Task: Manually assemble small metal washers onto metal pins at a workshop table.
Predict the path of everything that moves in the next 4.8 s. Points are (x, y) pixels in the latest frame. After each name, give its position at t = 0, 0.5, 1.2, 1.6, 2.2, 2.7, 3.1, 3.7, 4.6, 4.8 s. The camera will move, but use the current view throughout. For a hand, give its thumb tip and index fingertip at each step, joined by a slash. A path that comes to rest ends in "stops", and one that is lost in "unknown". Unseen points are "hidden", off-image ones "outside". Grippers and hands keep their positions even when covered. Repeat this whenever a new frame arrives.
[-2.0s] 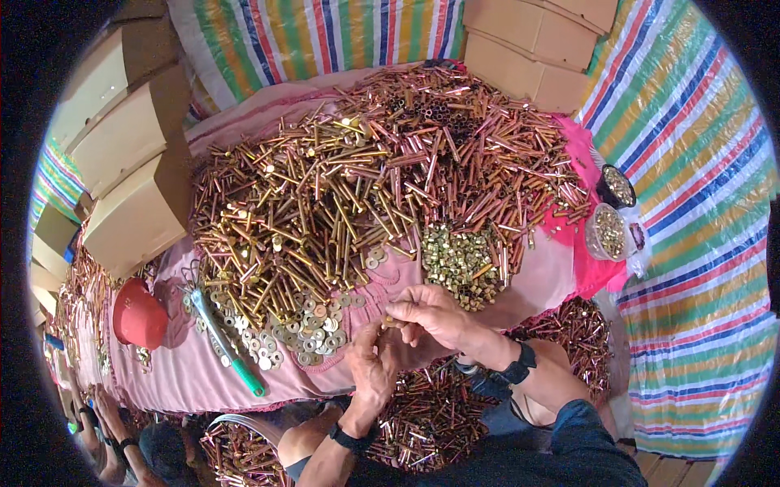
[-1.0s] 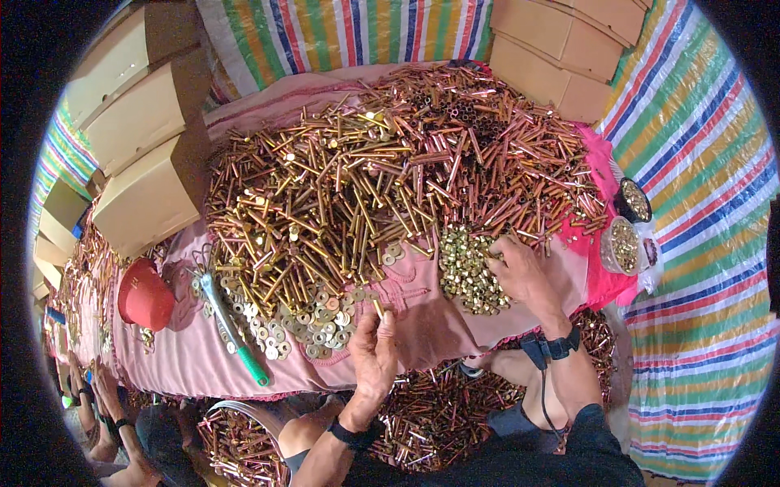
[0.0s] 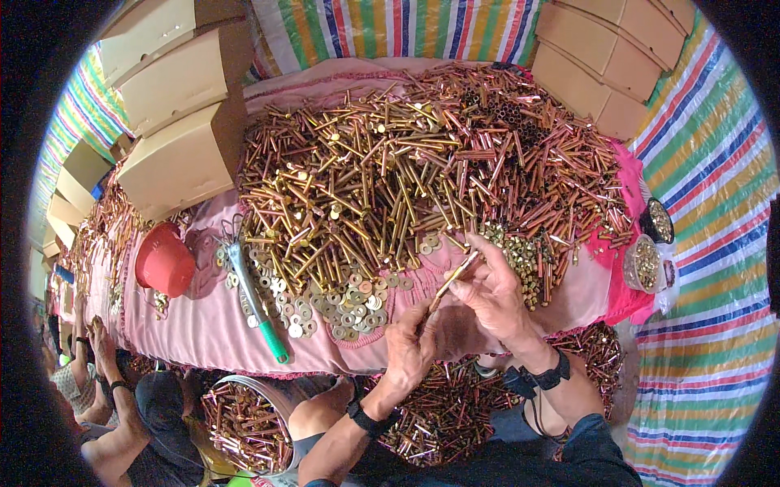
brass-colored bolt: (433, 307) (427, 308) (404, 299) (421, 310) (433, 309) (437, 314) (435, 315) (438, 319) (428, 326) (428, 333)
copper-colored metal sleeve: (458, 273) (427, 308) (404, 301) (419, 314) (432, 311) (436, 315) (434, 316) (437, 320) (427, 328) (427, 334)
small brass cone nut: hidden hidden hidden (453, 285) (445, 292) (445, 297) (448, 303) (450, 306) (447, 315) (444, 320)
left hand: (434, 316)/(436, 307) (431, 318)/(428, 302) (406, 305)/(410, 300) (426, 316)/(425, 310) (430, 321)/(430, 309) (436, 327)/(440, 320) (432, 325)/(432, 316) (436, 330)/(437, 321) (414, 305)/(427, 327) (419, 316)/(432, 338)
right hand: (456, 287)/(465, 238) (448, 294)/(444, 279) (475, 285)/(480, 275) (456, 295)/(448, 283) (451, 296)/(442, 284) (451, 303)/(451, 298) (447, 310)/(446, 293) (451, 313)/(445, 302) (447, 321)/(442, 308) (443, 327)/(441, 313)

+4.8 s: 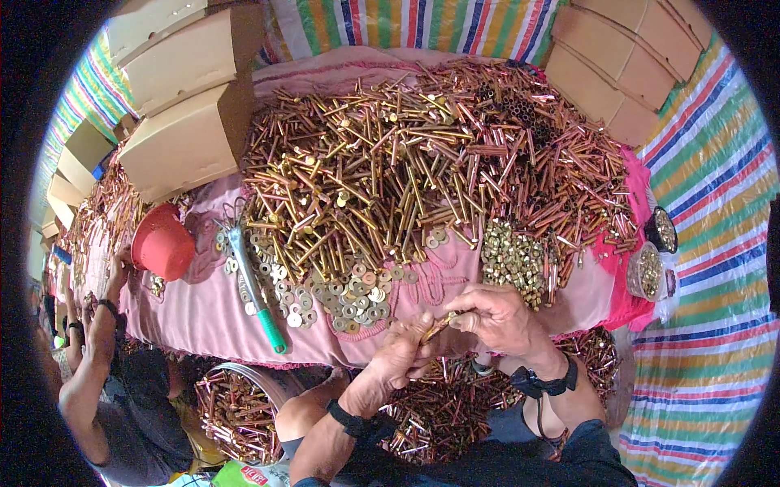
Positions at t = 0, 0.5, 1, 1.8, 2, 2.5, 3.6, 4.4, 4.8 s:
left hand: (424, 311)/(436, 333) (405, 315)/(405, 313) (423, 321)/(432, 344) (411, 313)/(413, 321) (413, 317)/(410, 323) (413, 323)/(406, 315) (410, 334)/(416, 324) (405, 317)/(401, 318) (406, 317)/(401, 313)
right hand: (451, 323)/(449, 309) (446, 324)/(460, 312) (448, 333)/(453, 320) (457, 313)/(460, 322) (458, 313)/(462, 324) (456, 312)/(461, 328) (456, 317)/(466, 335) (453, 323)/(457, 325) (456, 317)/(455, 328)

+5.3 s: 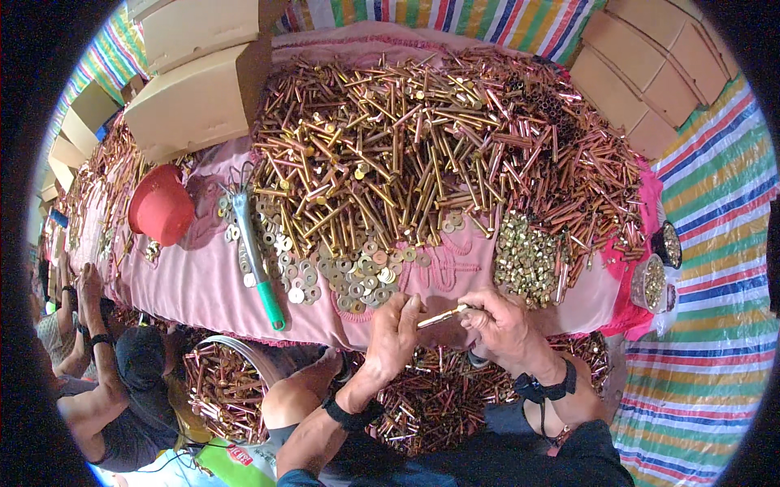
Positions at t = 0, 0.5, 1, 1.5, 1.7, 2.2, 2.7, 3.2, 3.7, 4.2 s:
left hand: (416, 299)/(420, 312) (423, 303)/(430, 318) (426, 306)/(421, 307) (421, 309)/(417, 311) (423, 305)/(420, 315) (419, 301)/(419, 311) (415, 307)/(413, 305) (416, 301)/(418, 314) (416, 319)/(415, 310) (414, 319)/(414, 310)
right hand: (465, 316)/(465, 307) (465, 319)/(470, 309) (469, 313)/(471, 308) (466, 311)/(470, 323) (466, 312)/(473, 314) (467, 318)/(471, 319) (466, 314)/(462, 317) (462, 322)/(468, 312) (463, 319)/(469, 325) (466, 309)/(470, 333)

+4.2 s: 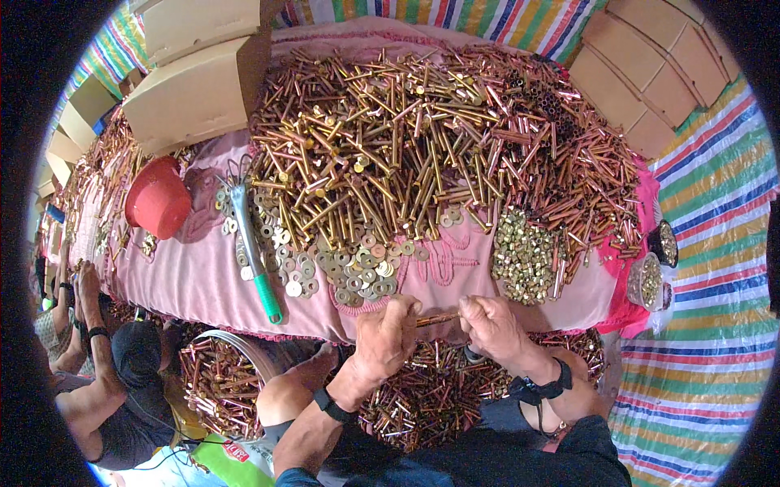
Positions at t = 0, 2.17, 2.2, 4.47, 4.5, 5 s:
left hand: (411, 313)/(411, 304) (415, 299)/(420, 316) (415, 299)/(421, 316) (423, 283)/(416, 256) (420, 287)/(412, 261) (394, 328)/(397, 315)
right hand: (464, 303)/(468, 328) (454, 316)/(459, 302) (455, 316)/(460, 302) (417, 283)/(414, 277) (416, 290)/(414, 286) (503, 305)/(506, 301)

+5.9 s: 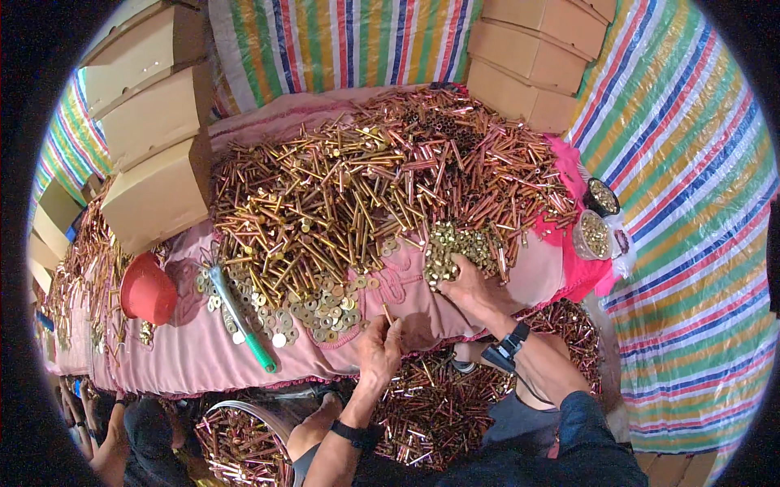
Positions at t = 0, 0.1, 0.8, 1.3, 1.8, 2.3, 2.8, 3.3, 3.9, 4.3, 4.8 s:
brass-colored bolt: (389, 315) (391, 312) (387, 311) (387, 310) (383, 310) (384, 332) (372, 320) (383, 313) (374, 319) (370, 313) (384, 314)
left hand: (398, 322)/(399, 325) (401, 318)/(401, 321) (395, 312)/(399, 313) (397, 312)/(398, 312) (394, 313)/(394, 310) (394, 335)/(393, 337) (382, 324)/(378, 325) (391, 320)/(387, 310) (383, 323)/(380, 318) (382, 317)/(367, 300) (390, 320)/(386, 312)
right hand: (441, 284)/(451, 258) (439, 280)/(446, 254) (463, 301)/(464, 289) (498, 269)/(504, 269) (487, 269)/(493, 270) (385, 295)/(386, 281) (373, 289)/(376, 282) (382, 297)/(384, 310) (425, 277)/(424, 271) (494, 270)/(509, 275) (415, 284)/(417, 290)

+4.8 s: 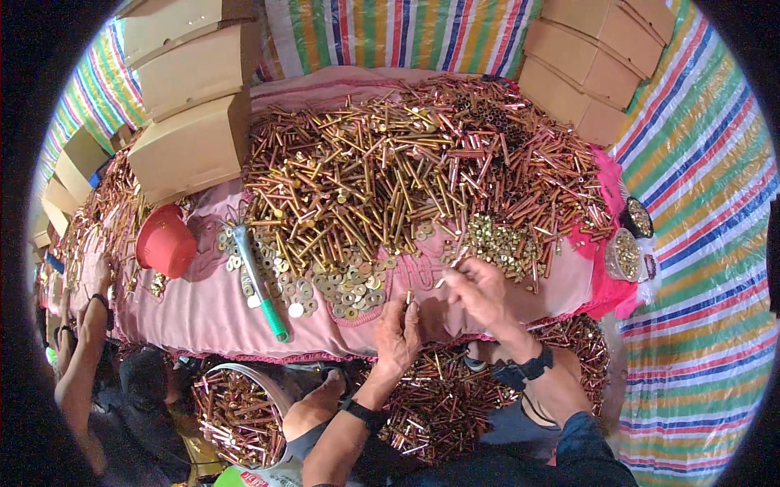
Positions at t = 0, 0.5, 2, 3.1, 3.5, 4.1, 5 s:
brass-colored bolt: (408, 300) (409, 302) (414, 305) (411, 311) (408, 312) (408, 317) (414, 314)
copper-colored metal sleeve: (451, 270) (411, 297) (413, 309) (410, 315) stops
small brass cone nut: hidden hidden (424, 289) (413, 305) (411, 306) (410, 311) (416, 306)
left hand: (414, 306)/(410, 297) (413, 314)/(407, 293) (417, 311)/(412, 296) (408, 327)/(412, 303) (401, 328)/(407, 306) (404, 331)/(410, 306) (415, 326)/(416, 311)
right hand: (446, 274)/(447, 280) (413, 310)/(424, 305) (429, 291)/(420, 280) (414, 309)/(413, 297) (407, 317)/(412, 300) (412, 314)/(412, 303) (421, 309)/(418, 296)

